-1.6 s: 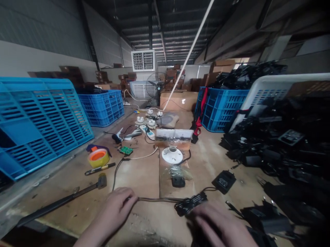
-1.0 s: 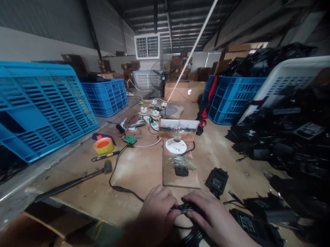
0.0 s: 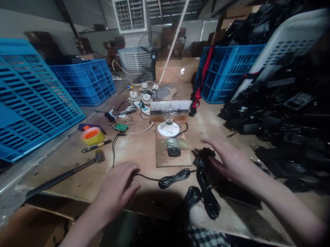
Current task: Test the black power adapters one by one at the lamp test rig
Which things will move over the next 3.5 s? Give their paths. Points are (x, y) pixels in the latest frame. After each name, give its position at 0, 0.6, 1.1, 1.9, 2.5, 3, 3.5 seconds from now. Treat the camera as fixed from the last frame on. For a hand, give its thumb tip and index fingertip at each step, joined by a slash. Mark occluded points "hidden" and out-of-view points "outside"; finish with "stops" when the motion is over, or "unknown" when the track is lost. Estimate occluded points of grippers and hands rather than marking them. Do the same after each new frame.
black power adapter with cable: (205, 157) (244, 144) (217, 143) (179, 158) stops
left hand: (141, 182)/(142, 172) (171, 226)/(172, 206) (161, 212)/(167, 206) (156, 175)/(160, 175) (156, 173)/(155, 178) unknown
right hand: (206, 159)/(195, 148) (242, 131)/(239, 131) (205, 144)/(215, 127) (175, 158)/(182, 143) (176, 158)/(182, 145) unknown

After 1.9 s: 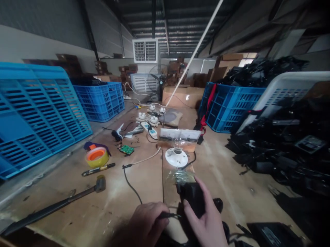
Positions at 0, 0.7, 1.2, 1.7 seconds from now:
left hand: (165, 218)/(169, 218) (167, 218)/(162, 221) unknown

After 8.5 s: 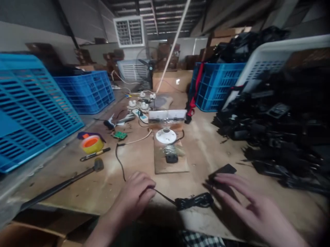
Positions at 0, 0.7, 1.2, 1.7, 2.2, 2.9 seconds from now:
black power adapter with cable: (223, 174) (224, 177) (225, 177) (222, 179) (221, 182) (199, 167)
left hand: (153, 188)/(156, 189) (176, 199)/(176, 194) (177, 193)/(178, 196) (165, 195)/(169, 200) (139, 189)/(143, 181) (159, 185)/(161, 188)
right hand: (217, 197)/(211, 184) (191, 188)/(188, 182) (193, 188)/(190, 190) (193, 185)/(188, 189) (220, 182)/(217, 170) (198, 173)/(203, 153)

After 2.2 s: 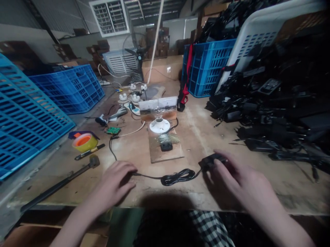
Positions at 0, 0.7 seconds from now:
black power adapter with cable: (212, 163) (193, 152)
left hand: (136, 179)/(139, 171) (155, 173)/(158, 175)
right hand: (212, 162)/(210, 152) (192, 157)/(196, 139)

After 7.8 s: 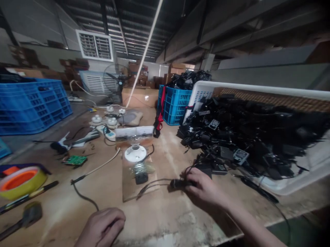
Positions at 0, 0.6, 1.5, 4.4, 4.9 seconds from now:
black power adapter with cable: (204, 169) (204, 175) (202, 182) (163, 179) (147, 182)
left hand: (122, 219)/(123, 226) (122, 218)/(122, 223) outside (123, 236)/(128, 237) (126, 218)/(129, 219)
right hand: (188, 185)/(184, 187) (146, 200)/(140, 188) outside unknown

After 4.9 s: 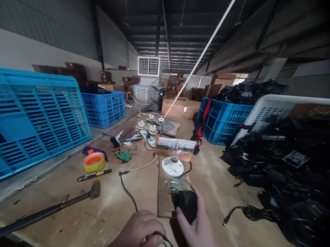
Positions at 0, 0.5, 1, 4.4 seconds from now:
right hand: (180, 205)/(190, 186) (180, 205)/(191, 189) (182, 205)/(191, 189) (194, 205)/(192, 194)

